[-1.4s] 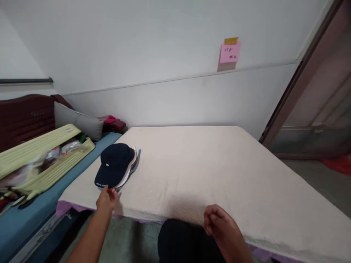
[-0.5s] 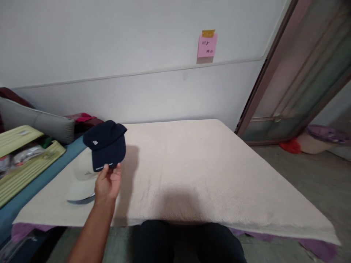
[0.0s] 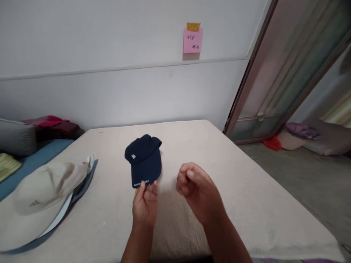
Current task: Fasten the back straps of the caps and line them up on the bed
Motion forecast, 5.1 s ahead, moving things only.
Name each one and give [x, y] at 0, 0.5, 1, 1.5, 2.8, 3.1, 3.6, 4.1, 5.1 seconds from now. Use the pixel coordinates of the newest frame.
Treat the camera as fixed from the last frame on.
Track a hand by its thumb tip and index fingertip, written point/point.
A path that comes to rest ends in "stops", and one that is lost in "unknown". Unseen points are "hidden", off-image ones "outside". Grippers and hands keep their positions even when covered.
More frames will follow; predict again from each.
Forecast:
navy blue baseball cap: [144, 159] [174, 191] [152, 211] [140, 230] [168, 210] [152, 214] [159, 213] [162, 215] [166, 223]
left hand: [144, 182]/[144, 178] [147, 201]/[161, 198] unknown
right hand: [189, 175]/[183, 178] [192, 172]/[186, 167] [181, 184]/[170, 184] [180, 226]/[170, 221] [178, 179]/[183, 183] [174, 188]/[170, 182] [177, 182]/[175, 179] [186, 164]/[182, 164] [170, 180]/[172, 184]

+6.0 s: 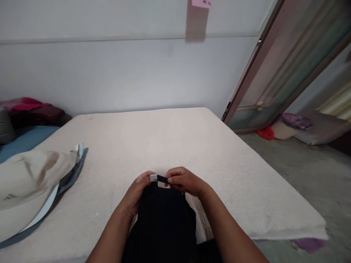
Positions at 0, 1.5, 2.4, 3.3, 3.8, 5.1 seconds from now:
left hand: [155, 176]/[157, 177] [157, 179]/[158, 178] [164, 186]/[163, 187] [159, 178]/[154, 184] [158, 181]/[153, 187] [160, 184]/[154, 191]
right hand: [169, 181]/[167, 184] [172, 172]/[167, 177] [164, 181]/[163, 181] [162, 184]/[161, 180] [161, 184]/[161, 182] [161, 188]/[160, 185]

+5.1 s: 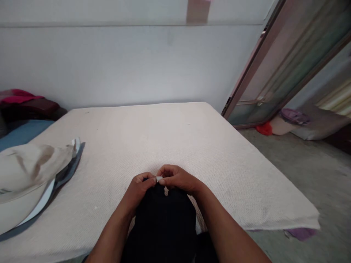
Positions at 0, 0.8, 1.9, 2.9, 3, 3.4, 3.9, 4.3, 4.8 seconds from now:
navy blue baseball cap: [164, 221] [163, 220] [150, 200] [142, 163] [144, 163] [169, 145] [217, 118] [220, 123] [217, 125]
left hand: [158, 178]/[153, 185] [158, 176]/[154, 178] unknown
right hand: [160, 182]/[158, 179] [161, 178]/[159, 177] [171, 167]/[166, 165] [185, 163]/[178, 169] [182, 168]/[178, 173] [198, 153]/[197, 156] [233, 128]/[234, 131] [239, 134]/[236, 135] [214, 158]/[214, 156]

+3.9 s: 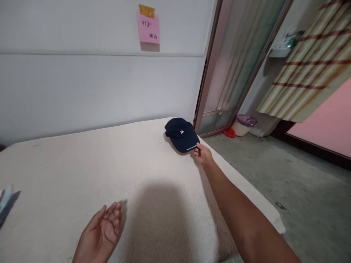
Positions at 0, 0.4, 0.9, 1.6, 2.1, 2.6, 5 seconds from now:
left hand: [111, 212]/[114, 205] [110, 212]/[113, 207] [60, 232]/[52, 235] outside outside outside [49, 260]/[68, 226]
right hand: [196, 143]/[198, 145] [204, 147]/[203, 148] [184, 179]/[184, 176] [174, 184]/[176, 182] [174, 186]/[175, 183] [169, 185]/[170, 183] outside

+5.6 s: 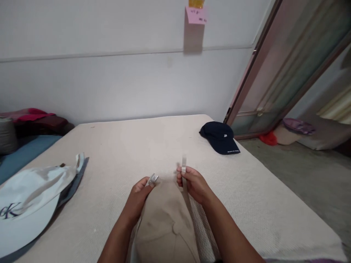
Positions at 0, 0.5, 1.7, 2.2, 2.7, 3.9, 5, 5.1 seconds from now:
beige baseball cap: [166, 225] [170, 225] [171, 231] [171, 237] [171, 239] [172, 241] stops
left hand: [155, 182]/[157, 183] [163, 181]/[166, 182] [162, 186]/[166, 187] [164, 191]/[162, 200] [167, 193]/[165, 201] [169, 196]/[170, 200] [168, 192]/[169, 199] [168, 192]/[170, 198]
right hand: [182, 172]/[179, 171] [178, 172]/[177, 175] [174, 182]/[176, 187] [176, 189]/[179, 194] [177, 191]/[178, 194] [173, 191]/[177, 195] [171, 191]/[174, 195] [171, 187]/[172, 192]

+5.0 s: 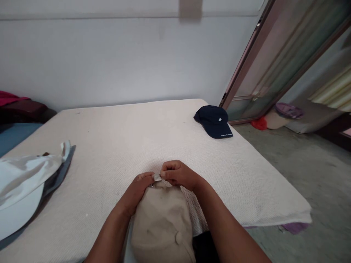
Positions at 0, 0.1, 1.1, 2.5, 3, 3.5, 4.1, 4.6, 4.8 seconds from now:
beige baseball cap: [162, 223] [162, 223] [159, 221] [163, 223] [163, 223] [163, 225] [163, 225] [150, 211] [153, 208]
left hand: [158, 176]/[159, 182] [158, 176]/[161, 182] [154, 175]/[159, 176] [161, 179]/[161, 184] [158, 179]/[162, 180] [160, 180]/[164, 180] [160, 175]/[161, 185] [131, 164]/[142, 169] [134, 166]/[142, 167]
right hand: [161, 175]/[164, 178] [161, 171]/[163, 176] [168, 174]/[165, 170] [164, 177]/[160, 173] [161, 173]/[166, 180] [158, 175]/[156, 176] [157, 177]/[156, 178] [159, 183]/[154, 183] [167, 166]/[162, 172]

